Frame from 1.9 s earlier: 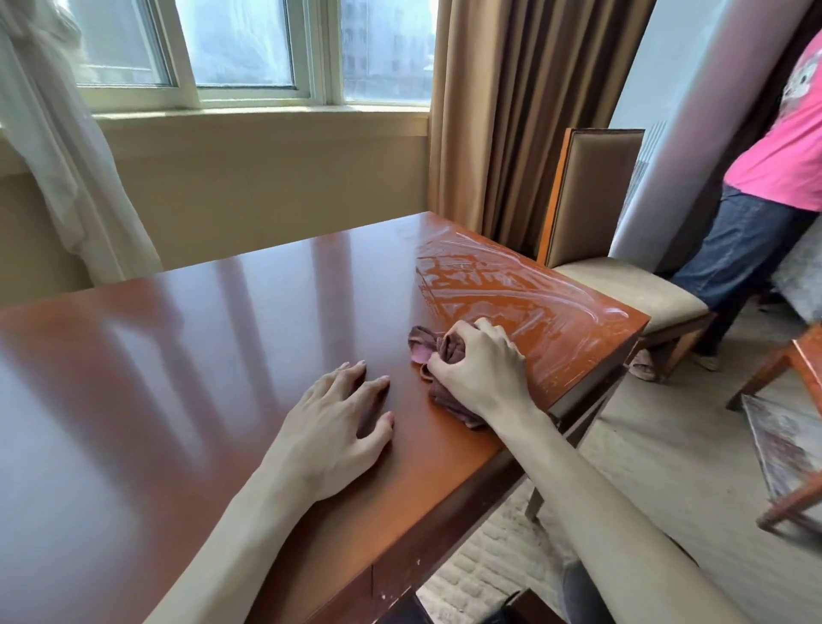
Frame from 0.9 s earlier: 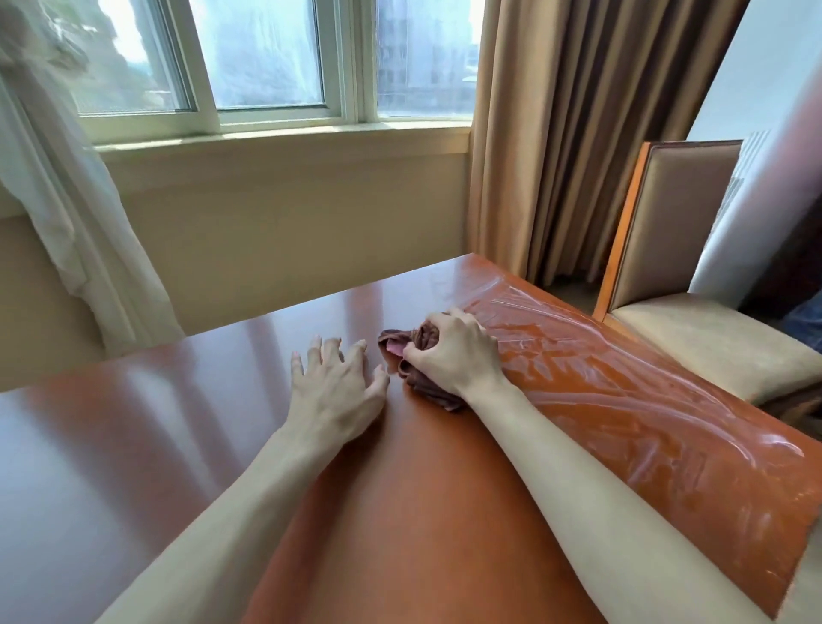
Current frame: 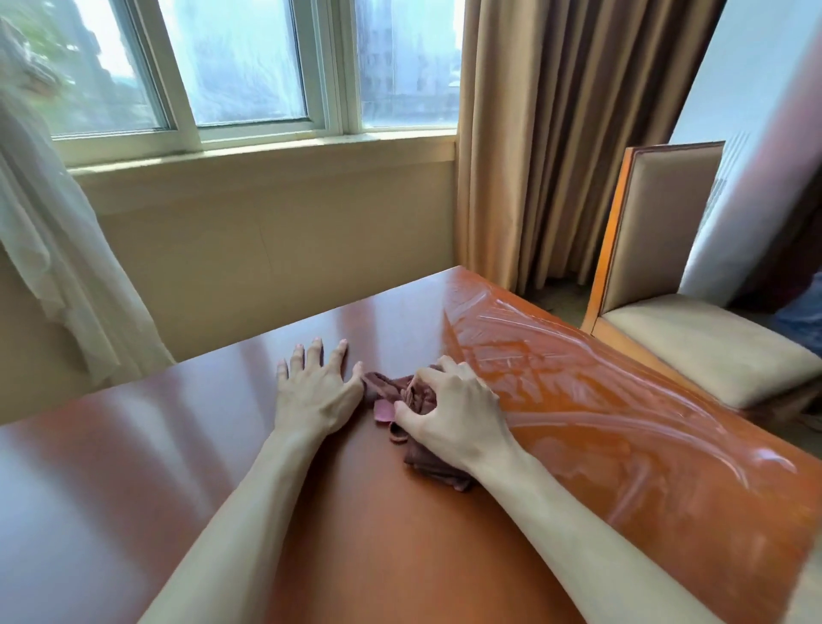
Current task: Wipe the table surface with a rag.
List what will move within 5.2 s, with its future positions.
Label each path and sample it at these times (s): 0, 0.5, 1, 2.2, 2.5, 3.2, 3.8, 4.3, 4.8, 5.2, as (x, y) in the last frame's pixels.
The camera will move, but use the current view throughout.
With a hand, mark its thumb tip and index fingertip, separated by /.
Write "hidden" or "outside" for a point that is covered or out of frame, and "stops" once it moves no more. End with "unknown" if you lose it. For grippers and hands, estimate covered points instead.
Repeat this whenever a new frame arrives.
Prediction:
brown rag with pink tag: (416, 419) (403, 317) (402, 342) (407, 366) (431, 487) (410, 289) (444, 457) (416, 281) (458, 465) (522, 544)
left hand: (357, 365)/(343, 339) (359, 362)/(344, 336) (361, 364)/(345, 336) (362, 364)/(346, 341) (360, 367)/(344, 345) (361, 365)/(345, 340) (360, 368)/(343, 346) (361, 364)/(346, 338) (374, 378)/(360, 366) (434, 623)/(412, 538)
right hand: (393, 403)/(413, 398) (382, 304)/(404, 307) (391, 328)/(410, 330) (394, 349)/(414, 350) (404, 473)/(424, 463) (399, 281)/(413, 283) (421, 441)/(441, 433) (404, 267)/(418, 270) (441, 453)/(456, 444) (498, 524)/(517, 510)

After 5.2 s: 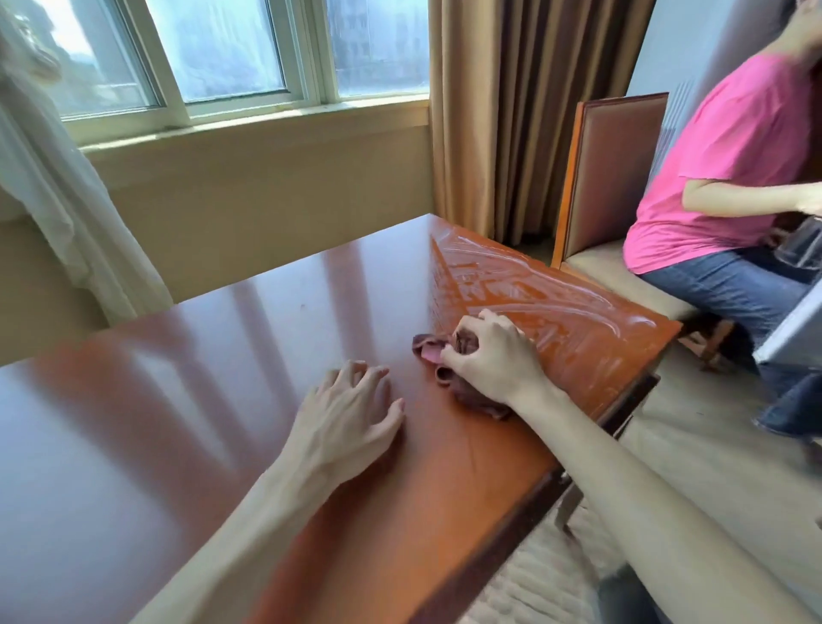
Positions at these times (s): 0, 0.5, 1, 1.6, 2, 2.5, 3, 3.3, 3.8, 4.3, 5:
brown rag with pink tag: (457, 367) (475, 380) (394, 446) (371, 426) (336, 434) (175, 489) outside outside (496, 447) (501, 433) (464, 382)
left hand: (400, 403)/(387, 372) (384, 426)/(375, 385) (369, 426)/(372, 392) (264, 511)/(266, 453) (256, 522)/(265, 458) (138, 583)/(140, 508) outside outside (387, 522)/(374, 466) (430, 478)/(416, 420) (415, 409)/(405, 390)
right hand: (440, 352)/(456, 351) (456, 351)/(480, 352) (369, 434)/(396, 425) (343, 410)/(374, 402) (299, 418)/(321, 402) (138, 484)/(176, 469) outside outside (464, 428)/(487, 422) (474, 408)/(494, 409) (447, 364)/(464, 360)

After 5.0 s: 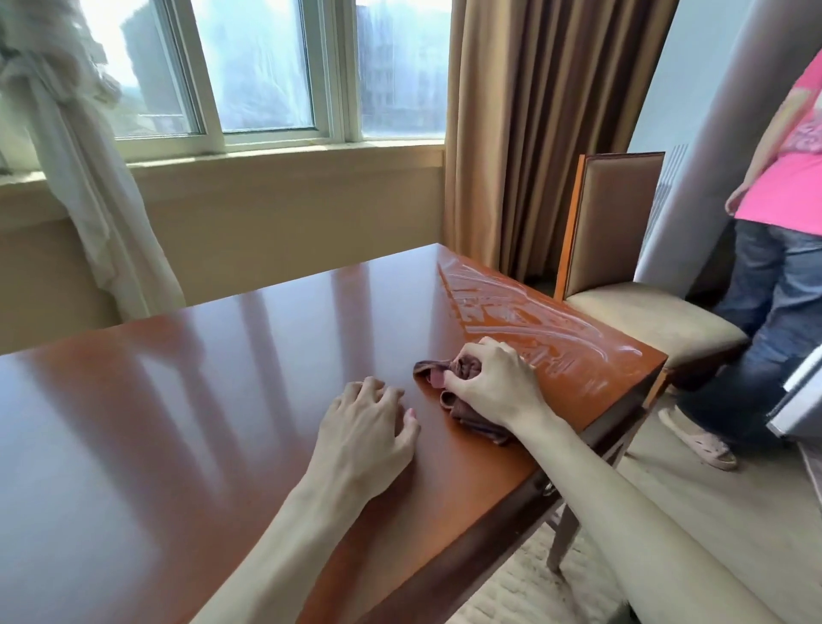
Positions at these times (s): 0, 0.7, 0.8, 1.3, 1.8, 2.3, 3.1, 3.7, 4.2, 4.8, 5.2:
brown rag with pink tag: (459, 392) (423, 272) (423, 275) (428, 293) (423, 247) (438, 332) (405, 252) (404, 272) (435, 314) (427, 248) (429, 312)
left hand: (411, 410)/(403, 394) (402, 300)/(390, 282) (403, 300)/(391, 284) (403, 299)/(390, 285) (402, 298)/(392, 281) (402, 303)/(391, 290) (404, 297)/(393, 279) (403, 299)/(391, 285) stops
right hand: (444, 373)/(460, 373) (415, 258)/(424, 259) (414, 265)/(426, 266) (421, 281)/(431, 283) (413, 238)/(425, 243) (425, 322)/(433, 322) (392, 244)/(406, 243) (398, 264)/(407, 264) (423, 305)/(434, 303) (415, 240)/(427, 242) (418, 304)/(428, 303)

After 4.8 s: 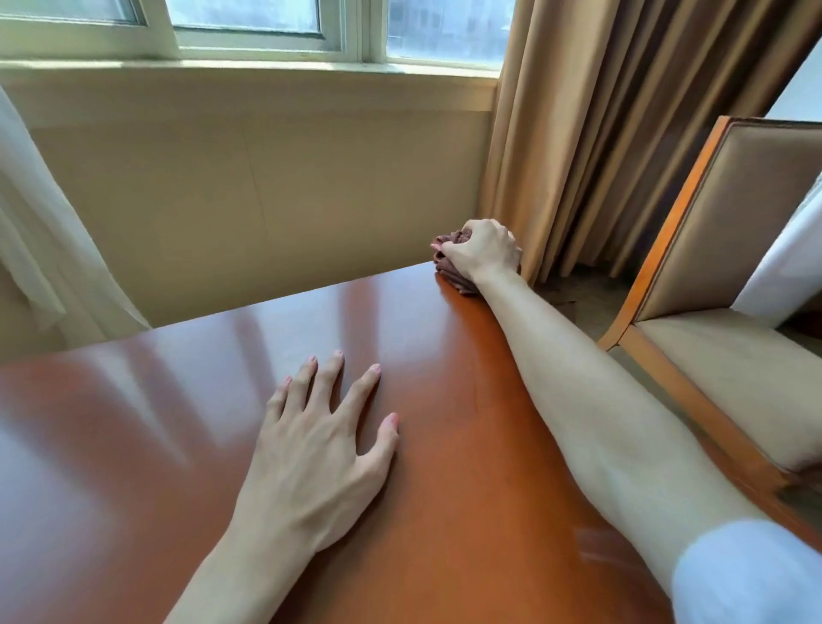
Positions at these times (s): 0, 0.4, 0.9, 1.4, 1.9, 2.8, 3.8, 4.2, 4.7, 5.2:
brown rag with pink tag: (455, 260) (441, 471) (463, 340) (453, 268) outside (460, 317) (476, 281) (480, 467) (524, 486) (516, 558)
left hand: (391, 418)/(374, 360) (388, 427)/(373, 370) (388, 418)/(374, 360) (390, 418)/(376, 356) (388, 423)/(373, 370) (390, 423)/(377, 364) (389, 420)/(377, 363) (386, 419)/(375, 370) outside/(399, 521) outside/(401, 513)
right hand: (436, 245)/(458, 248) (419, 455)/(442, 443) (448, 319)/(474, 319) (435, 251)/(459, 254) outside (449, 303)/(472, 304) (473, 264)/(489, 268) (469, 449)/(491, 435) (515, 461)/(545, 453) (501, 524)/(532, 509)

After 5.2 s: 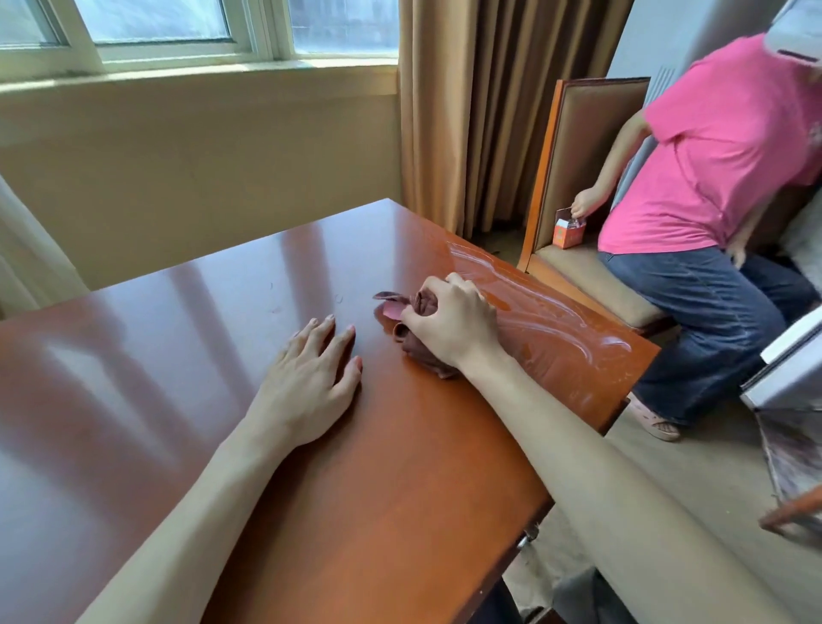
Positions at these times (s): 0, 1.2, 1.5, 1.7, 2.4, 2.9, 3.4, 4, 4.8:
brown rag with pink tag: (414, 328) (423, 376) (414, 297) (417, 252) (418, 322) (420, 252) (422, 263) (443, 289) (445, 345)
left hand: (356, 359)/(350, 324) (358, 357)/(351, 328) (356, 299)/(347, 278) (355, 283)/(346, 261) (357, 289)/(343, 264) (356, 284)/(344, 262) (359, 287)/(346, 264) (383, 294)/(372, 274) (381, 296)/(373, 275)
right hand: (401, 308)/(420, 306) (404, 358)/(419, 352) (399, 280)/(415, 276) (405, 236)/(419, 235) (392, 310)/(404, 301) (403, 239)/(426, 243) (405, 250)/(431, 254) (421, 273)/(443, 274) (420, 335)/(444, 332)

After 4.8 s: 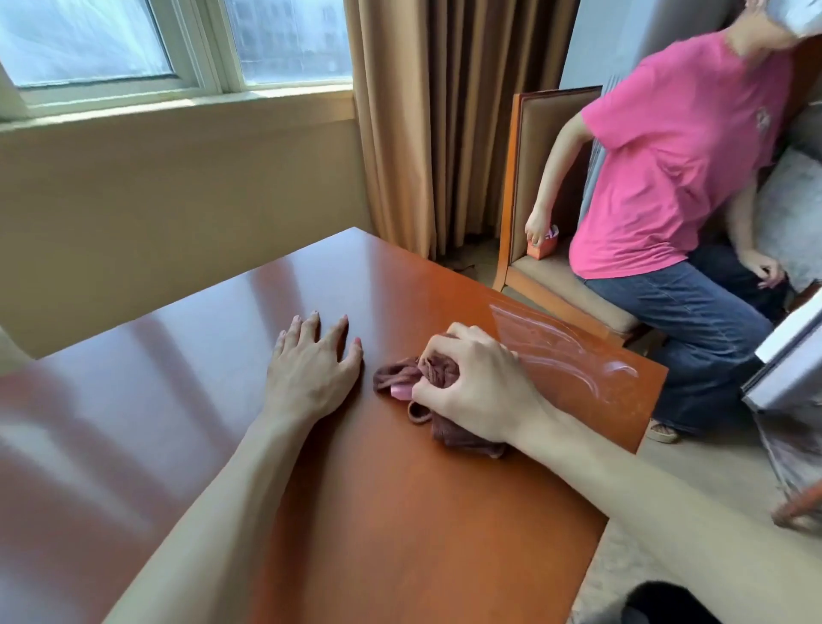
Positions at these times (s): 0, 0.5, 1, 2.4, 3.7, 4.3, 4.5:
brown rag with pink tag: (434, 396) (419, 272) (496, 547) (416, 257) (397, 376) (255, 513) (306, 618)
left hand: (355, 340)/(343, 315) (356, 335)/(345, 313) (416, 454)/(406, 400) (319, 357)/(310, 323) (319, 366)/(307, 341) outside/(143, 551) (164, 599)/(177, 522)
right hand: (404, 389)/(431, 379) (398, 259)/(424, 261) (472, 544)/(489, 519) (392, 246)/(417, 252) (378, 363)/(406, 361) (207, 506)/(249, 476) outside/(295, 567)

